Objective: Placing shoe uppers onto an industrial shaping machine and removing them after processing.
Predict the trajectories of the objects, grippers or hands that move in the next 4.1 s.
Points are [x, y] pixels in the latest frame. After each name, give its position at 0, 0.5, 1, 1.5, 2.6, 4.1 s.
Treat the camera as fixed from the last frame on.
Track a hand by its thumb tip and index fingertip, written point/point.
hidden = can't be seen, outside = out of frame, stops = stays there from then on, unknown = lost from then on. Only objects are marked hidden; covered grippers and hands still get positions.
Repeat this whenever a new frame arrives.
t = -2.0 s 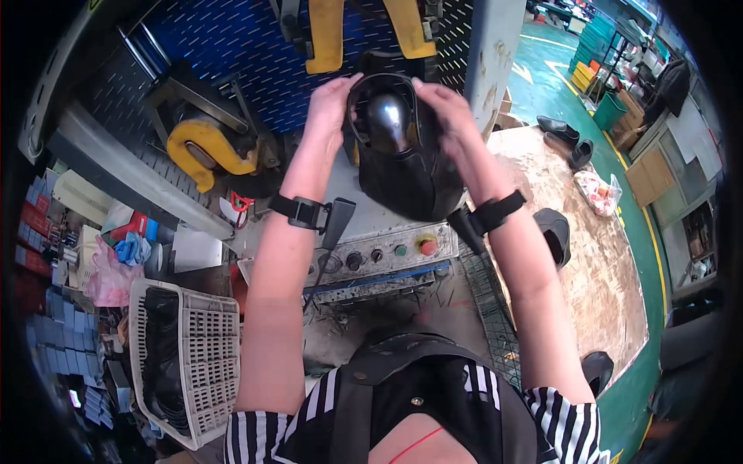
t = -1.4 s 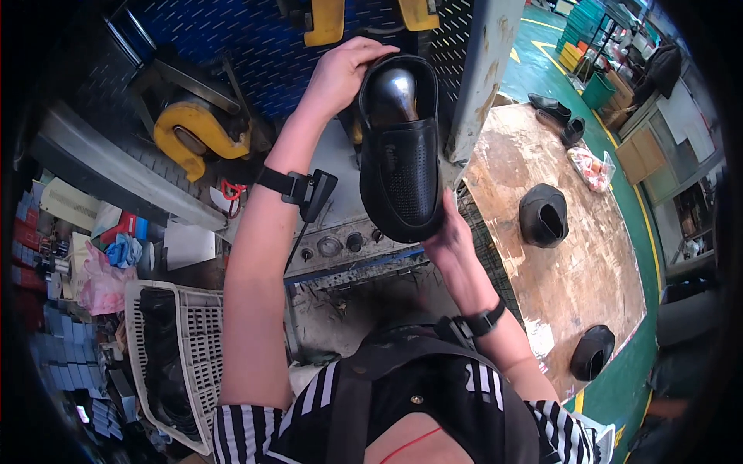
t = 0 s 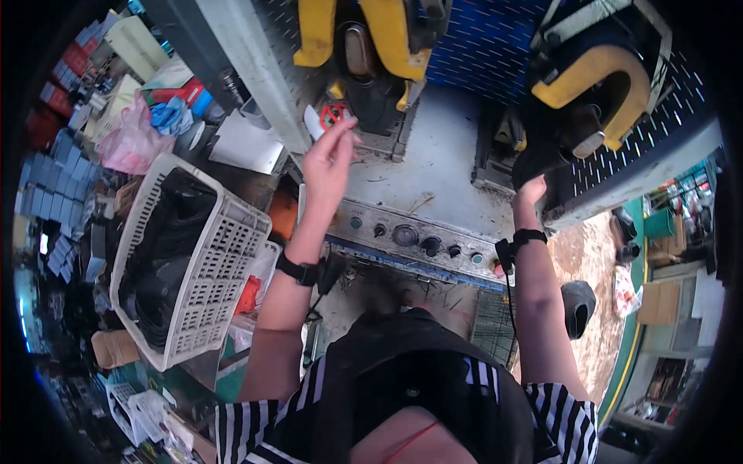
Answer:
black leather shoe upper: [550, 142] [527, 162] stops
black leather shoe upper: [367, 87] [399, 143] [518, 270] [594, 319] [572, 305] [572, 305]
black leather shoe upper: hidden hidden hidden hidden [151, 325] [314, 182]
left hand: [354, 138]/[357, 121] [362, 204]/[361, 197] [447, 354]/[468, 343] [560, 340]/[566, 337] [150, 320]/[151, 306] [293, 69]/[311, 62]
right hand: [540, 168]/[528, 169] [516, 192]/[497, 190] [515, 312]/[508, 296] [591, 350]/[591, 339] [477, 270]/[481, 254] [389, 83]/[380, 86]

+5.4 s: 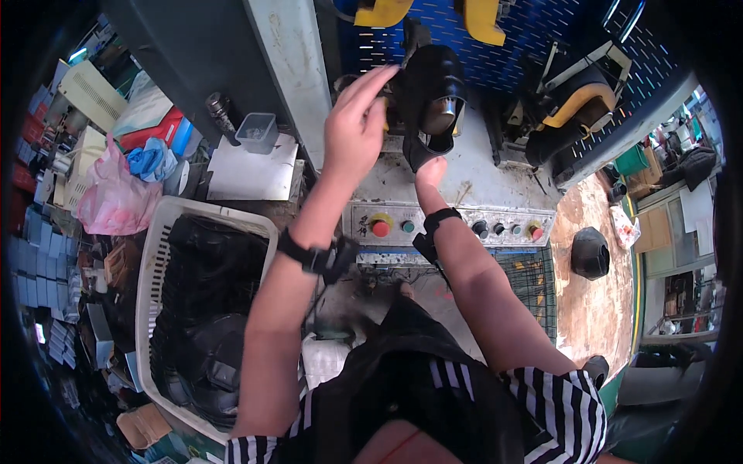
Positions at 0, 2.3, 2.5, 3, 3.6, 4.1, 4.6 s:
black leather shoe upper: [554, 142] [593, 267] [614, 302] [628, 372] [608, 386] [593, 381] hidden
black leather shoe upper: [430, 102] [399, 103] stops
left hand: [381, 106]/[402, 81] [564, 288]/[569, 286] [572, 328]/[587, 323] [580, 389]/[585, 386] [578, 384]/[584, 381] [471, 340]/[468, 328] [198, 372]/[188, 355]
right hand: [433, 142]/[426, 150] [607, 270]/[578, 256] [594, 314]/[592, 301] [607, 385]/[605, 379] [589, 381]/[594, 380] [601, 371]/[604, 371] [529, 292]/[525, 284]

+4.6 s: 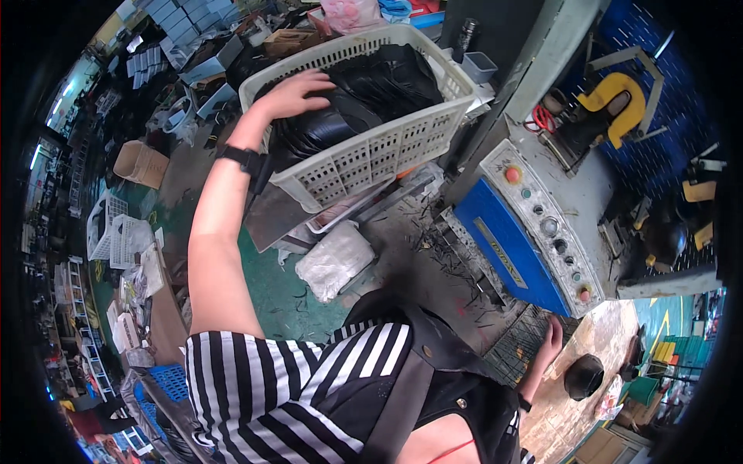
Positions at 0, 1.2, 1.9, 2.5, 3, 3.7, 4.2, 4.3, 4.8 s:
black leather shoe upper: [580, 130] [580, 130] [580, 130] [580, 130] [580, 130] [601, 131] [593, 277] [607, 307] [601, 408]
black leather shoe upper: [331, 119] [669, 268] [659, 272] [645, 245] [651, 249] [642, 233] stops
left hand: [323, 105]/[331, 91] [686, 216]/[685, 219] [679, 224]/[684, 232] [635, 222]/[644, 225] [581, 182]/[586, 181] [595, 169]/[598, 163] [573, 303]/[591, 304] [567, 339]/[587, 333] [573, 402]/[582, 399]
right hand: [550, 328]/[552, 321] [688, 259]/[684, 252] [628, 295]/[621, 275] [620, 256]/[621, 258] [626, 257]/[625, 258] [606, 250]/[593, 241] [596, 316]/[598, 294] [595, 344]/[602, 323] [579, 429]/[588, 421]

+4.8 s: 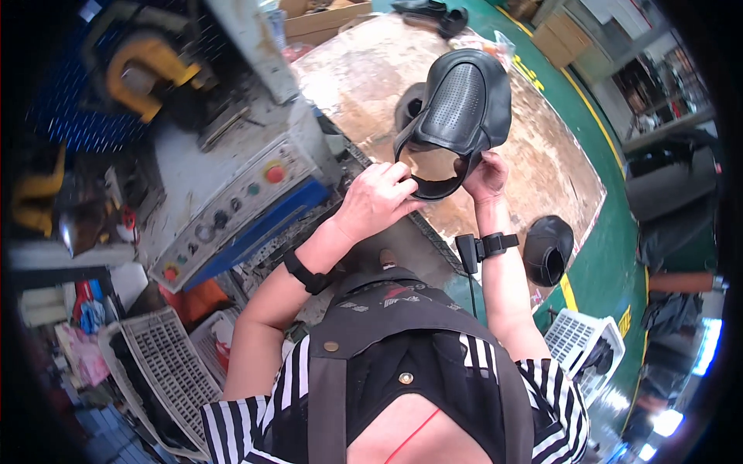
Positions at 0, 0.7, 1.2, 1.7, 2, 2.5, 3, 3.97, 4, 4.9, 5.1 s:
black leather shoe upper: [462, 110] [556, 244] [548, 243] stops
black leather shoe upper: hidden hidden hidden [167, 432] [168, 410] [140, 425] [99, 348] [86, 242] [88, 243] [107, 177] [113, 162]
left hand: [414, 206]/[411, 191] [539, 281]/[551, 273] [432, 248]/[438, 240] [149, 383]/[140, 373] [184, 432]/[181, 424] [140, 420]/[141, 420] [109, 319]/[110, 306] [67, 214]/[65, 201] [68, 216]/[65, 202] [135, 272]/[133, 262] [145, 275]/[144, 267]
right hand: [487, 158]/[476, 142] [567, 291]/[571, 293] [553, 261]/[563, 261] [465, 164]/[472, 152] [343, 160]/[343, 145] [179, 286]/[177, 285] [122, 309]/[119, 305] [141, 198]/[140, 202] [143, 197]/[142, 204] [144, 167]/[158, 169] [150, 152]/[161, 156]

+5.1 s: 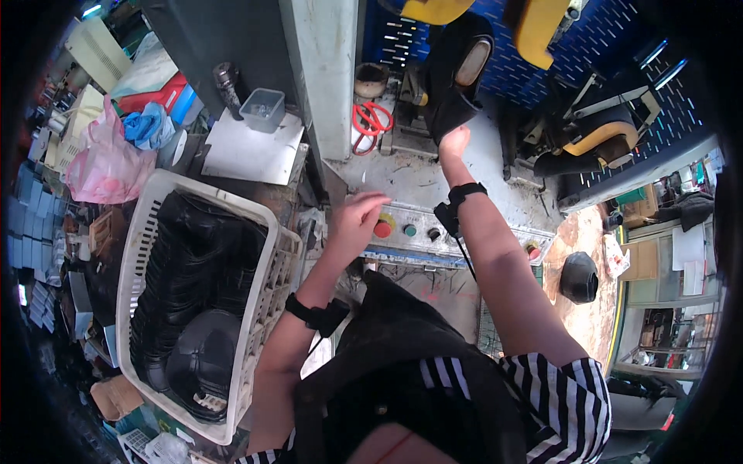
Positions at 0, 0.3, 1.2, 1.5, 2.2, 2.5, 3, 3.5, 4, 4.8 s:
black leather shoe upper: [569, 162] [569, 162] [578, 165] [551, 272] [621, 287] [592, 279] [576, 271] [569, 269] [560, 269] [579, 274]
black leather shoe upper: [455, 79] [447, 83] [435, 115] stops
left hand: [380, 208]/[388, 200] [386, 234]/[394, 226] [580, 192]/[575, 185] [555, 292]/[560, 288] [588, 324]/[596, 321] [586, 293]/[588, 290] [576, 291]/[581, 283] [562, 287]/[568, 279] [561, 292]/[575, 285] [194, 397]/[189, 382]
right hand: [462, 112]/[450, 120] [451, 112]/[441, 123] [537, 257]/[530, 254] [584, 261]/[563, 259] [609, 318]/[611, 309] [597, 317]/[597, 309] [579, 279]/[579, 275] [577, 274]/[578, 271] [575, 277]/[576, 273] [450, 271]/[443, 267]

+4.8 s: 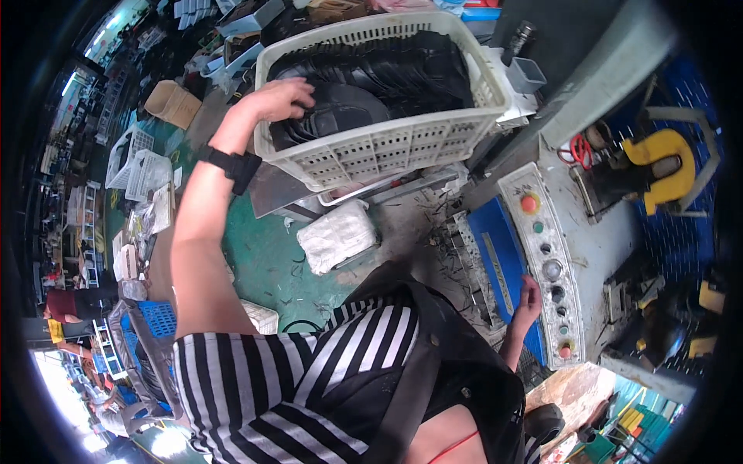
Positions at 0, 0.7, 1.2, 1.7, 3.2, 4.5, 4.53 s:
black leather shoe upper: [627, 180] [627, 180] [627, 180] [627, 180] [627, 180] [574, 437] [572, 441]
black leather shoe upper: [342, 110] [545, 232] [608, 365] [615, 328] [640, 328] [645, 345] [645, 345]
left hand: [301, 112]/[315, 103] [554, 224]/[558, 219] [628, 342]/[629, 342] [684, 314]/[686, 314] [598, 185]/[599, 163] [520, 414]/[533, 421] [521, 417]/[532, 424]
right hand: [527, 289]/[526, 281] [580, 262]/[594, 246] [613, 387]/[616, 381] [663, 353]/[660, 347] [619, 336]/[617, 334] [531, 437]/[546, 430] [529, 440]/[544, 433]

